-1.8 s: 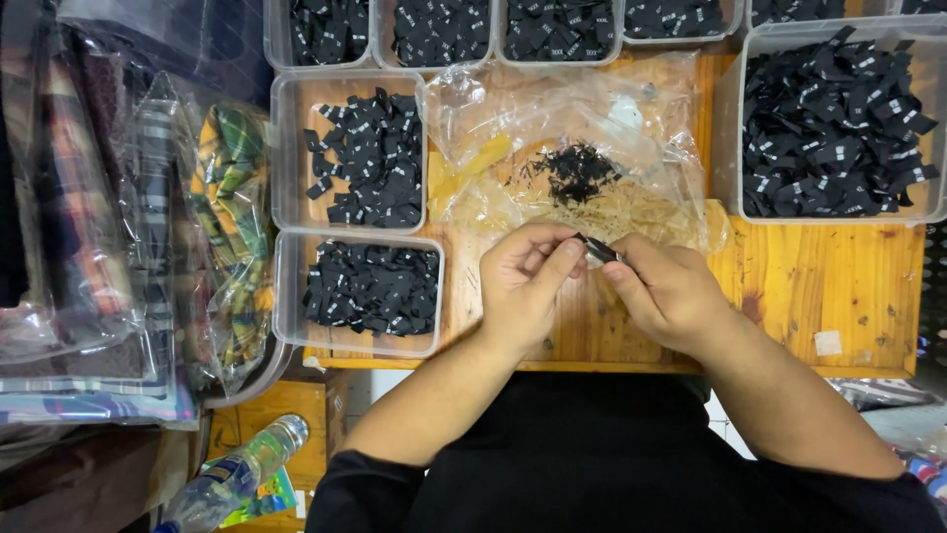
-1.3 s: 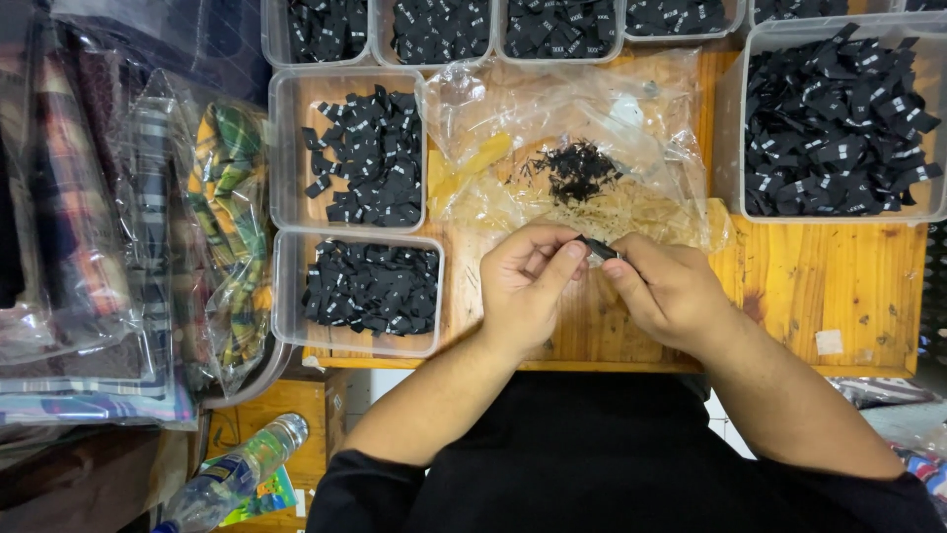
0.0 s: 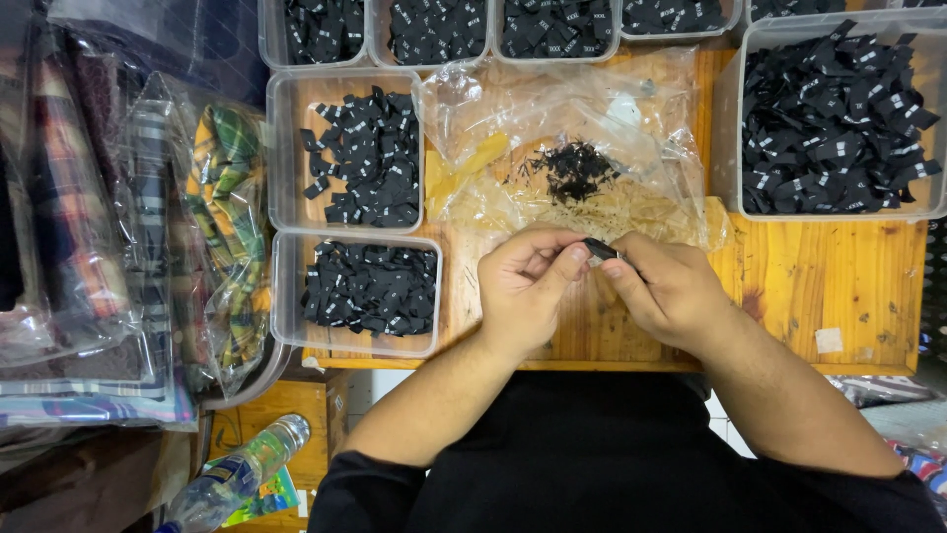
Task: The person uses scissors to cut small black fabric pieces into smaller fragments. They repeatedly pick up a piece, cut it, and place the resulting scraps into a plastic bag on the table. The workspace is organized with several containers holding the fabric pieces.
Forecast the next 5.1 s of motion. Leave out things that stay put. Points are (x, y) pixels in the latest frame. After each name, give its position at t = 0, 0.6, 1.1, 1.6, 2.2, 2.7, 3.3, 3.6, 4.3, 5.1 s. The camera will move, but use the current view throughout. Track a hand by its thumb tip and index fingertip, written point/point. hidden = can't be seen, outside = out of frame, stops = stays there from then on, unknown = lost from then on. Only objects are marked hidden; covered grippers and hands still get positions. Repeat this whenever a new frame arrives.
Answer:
small black thread snips: (607, 252) (610, 255) (611, 255) (610, 253) (610, 253) (611, 253) (617, 248) (613, 250) (623, 241) (625, 241)
left hand: (581, 247)/(579, 233) (581, 245)/(578, 231) (581, 248)/(580, 236) (585, 249)/(584, 237) (584, 247)/(584, 236) (589, 251)/(587, 237) (586, 250)/(585, 236) (586, 251)/(586, 237) (565, 237)/(581, 224) (585, 246)/(586, 227)
right hand: (613, 258)/(610, 269) (612, 261)/(610, 269) (612, 260)/(609, 269) (613, 262)/(610, 270) (614, 260)/(610, 270) (614, 260)/(613, 270) (619, 254)/(617, 263) (616, 255)/(612, 264) (624, 248)/(621, 256) (628, 241)/(620, 252)

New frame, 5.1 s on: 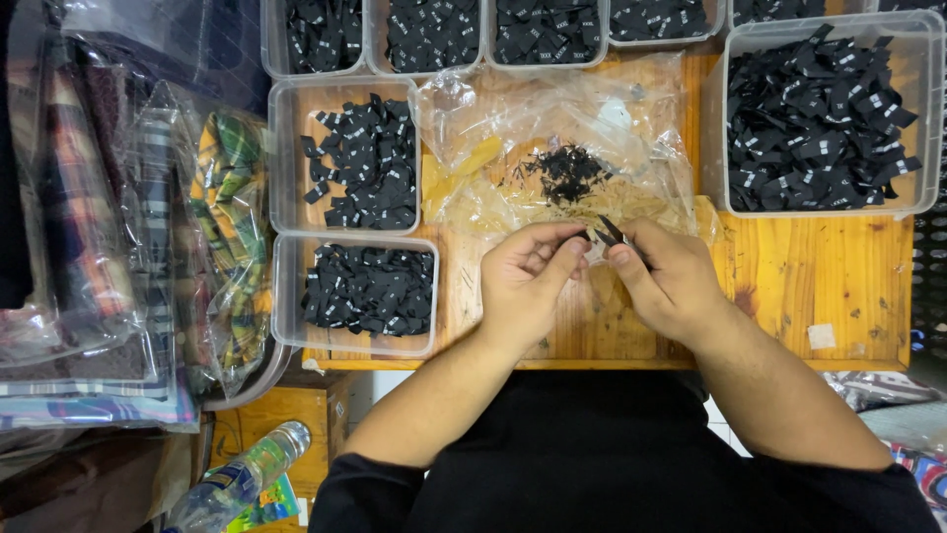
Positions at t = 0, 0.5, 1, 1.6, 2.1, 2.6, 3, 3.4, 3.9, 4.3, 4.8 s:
small black thread snips: (617, 238) (611, 238) (600, 244) (603, 248) (604, 248) (603, 247) (604, 243) (623, 251) (642, 246) (656, 230) (645, 233)
small black fabric size label: (583, 235) (579, 235) (575, 234) (575, 235) (577, 236) (580, 239) (578, 237) (583, 240) (596, 249) (605, 251) (595, 249)
left hand: (578, 243)/(579, 225) (571, 238)/(576, 234) (569, 240)/(570, 231) (570, 239)/(573, 228) (572, 242)/(573, 229) (575, 243)/(575, 232) (577, 242)/(574, 230) (583, 244)/(578, 229) (595, 258)/(588, 226) (582, 267)/(598, 236) (602, 259)/(594, 232)
right hand: (620, 239)/(613, 250) (612, 243)/(608, 250) (603, 251)/(605, 260) (603, 254)/(600, 259) (603, 255)/(601, 260) (606, 251)/(603, 261) (604, 247)/(603, 258) (599, 260)/(610, 256) (609, 252)/(610, 246) (624, 243)/(620, 244) (616, 249)/(610, 246)

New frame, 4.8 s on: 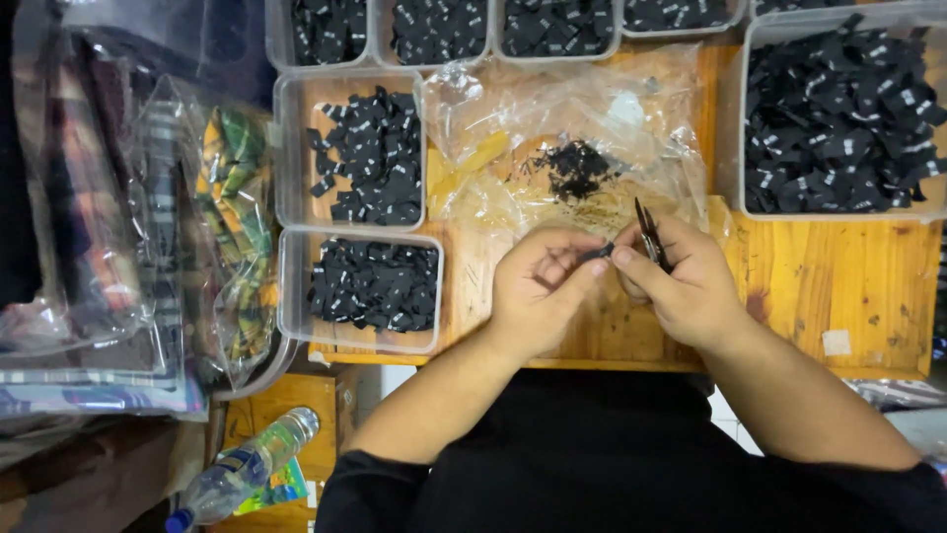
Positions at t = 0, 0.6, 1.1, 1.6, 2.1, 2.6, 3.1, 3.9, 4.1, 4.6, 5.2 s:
small black thread snips: (651, 237) (658, 261) (653, 271) (649, 273) (655, 251) (661, 244) (653, 242) (603, 261) stops
small black fabric size label: (599, 253) (587, 254) (591, 255) (589, 254) (602, 265) (607, 257) (602, 252) (574, 247) stops
left hand: (606, 264)/(598, 236) (591, 258)/(585, 224) (587, 264)/(583, 228) (582, 259)/(563, 208) (603, 268)/(597, 231) (599, 258)/(600, 246) (594, 250)/(598, 240) (571, 249)/(575, 240) stops
right hand: (620, 253)/(615, 250) (619, 259)/(612, 241) (617, 257)/(609, 255) (609, 266)/(608, 260) (617, 254)/(614, 252) (624, 255)/(621, 245) (616, 246)/(615, 242) (607, 268)/(598, 275) (600, 266)/(593, 275) (599, 267)/(595, 276) (607, 261)/(601, 280)

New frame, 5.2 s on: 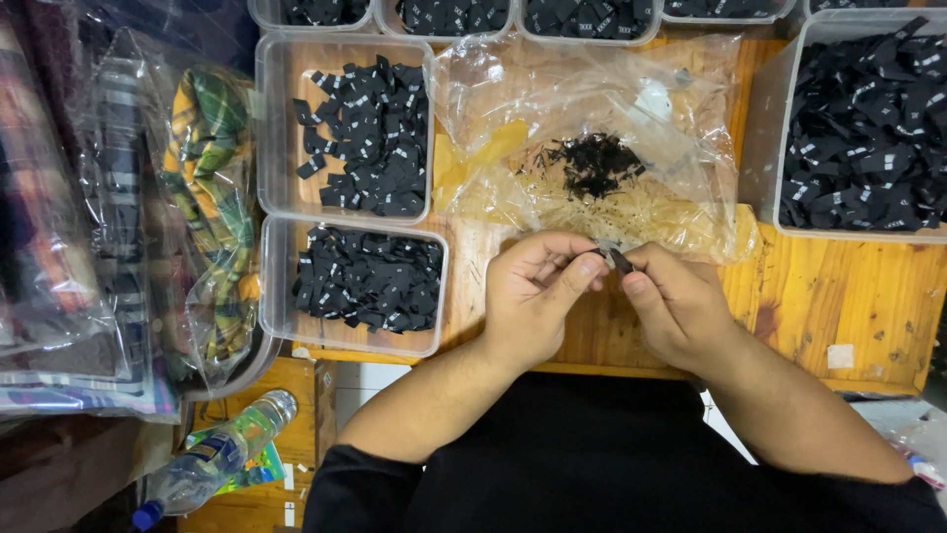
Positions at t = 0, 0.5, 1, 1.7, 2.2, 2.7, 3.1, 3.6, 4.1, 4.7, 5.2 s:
small black thread snips: (621, 262) (619, 263) (621, 267) (622, 268) (623, 267) (619, 268) (620, 263) (672, 253) (670, 244) outside outside
left hand: (595, 256)/(597, 246) (599, 261)/(602, 248) (595, 261)/(599, 247) (600, 265)/(601, 253) (601, 266)/(602, 255) (604, 265)/(604, 260) (605, 264)/(608, 258) (580, 251)/(608, 235) (581, 259)/(611, 234) (619, 318)/(639, 321) (624, 318)/(644, 317)
right hand: (630, 267)/(618, 286) (621, 271)/(611, 289) (618, 275)/(609, 289) (619, 270)/(609, 283) (623, 272)/(611, 285) (622, 272)/(613, 285) (627, 265)/(617, 285) (639, 248)/(629, 240) (629, 238)/(631, 236) outside/(678, 12) outside

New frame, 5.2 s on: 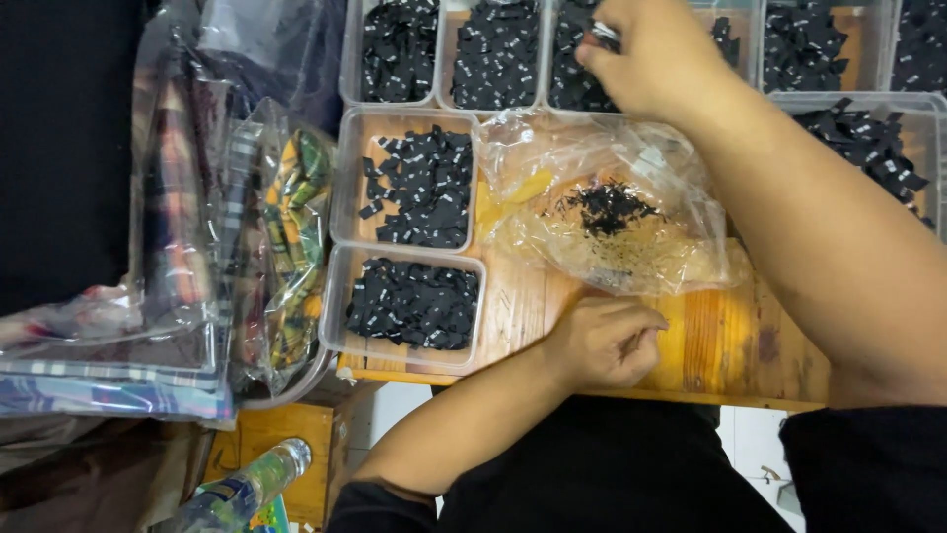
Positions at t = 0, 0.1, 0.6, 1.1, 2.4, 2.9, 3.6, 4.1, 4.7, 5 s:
small black thread snips: (604, 34) (566, 32) (686, 63) (906, 194) (733, 270) (704, 276) (696, 274) (707, 283) stops
small black fabric size label: hidden hidden hidden hidden (666, 267) (643, 260) (635, 259) (643, 270) (654, 262) (650, 262)
left hand: (644, 327)/(661, 327) (643, 328)/(657, 327) (653, 339)/(661, 339) (677, 333)/(684, 339) (668, 284)/(671, 240) (637, 263)/(643, 250) (638, 266)/(636, 238) (642, 278)/(636, 235) (651, 268)/(654, 245) (646, 263)/(649, 250)
right hand: (579, 50)/(587, 56) (550, 48)/(555, 42) (663, 68)/(674, 57) (886, 202)/(881, 189) (687, 279)/(685, 271) (659, 273)/(652, 255) (658, 267)/(657, 267) (666, 267)/(657, 256) stops

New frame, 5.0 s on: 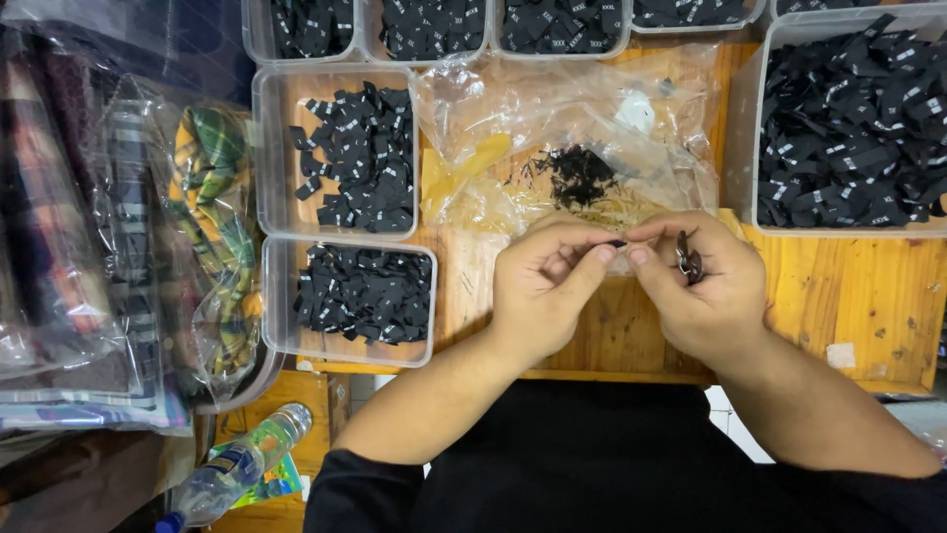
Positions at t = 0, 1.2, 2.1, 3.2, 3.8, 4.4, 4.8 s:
small black thread snips: (688, 259) (616, 244) (614, 247) (612, 248) (613, 250) (615, 249) (605, 231)
small black fabric size label: (617, 243) (592, 230) (596, 235) (595, 236) (596, 238) (597, 240) (590, 221)
left hand: (611, 246)/(614, 231) (583, 232)/(590, 219) (589, 238)/(595, 229) (588, 241)/(594, 231) (590, 243)/(595, 234) (596, 246)/(603, 239) (586, 228)/(594, 227)
right hand: (631, 243)/(629, 237) (626, 255)/(609, 258) (619, 257)/(610, 267) (616, 253)/(610, 270) (619, 253)/(609, 267) (617, 255)/(611, 268) (613, 233)/(603, 264)

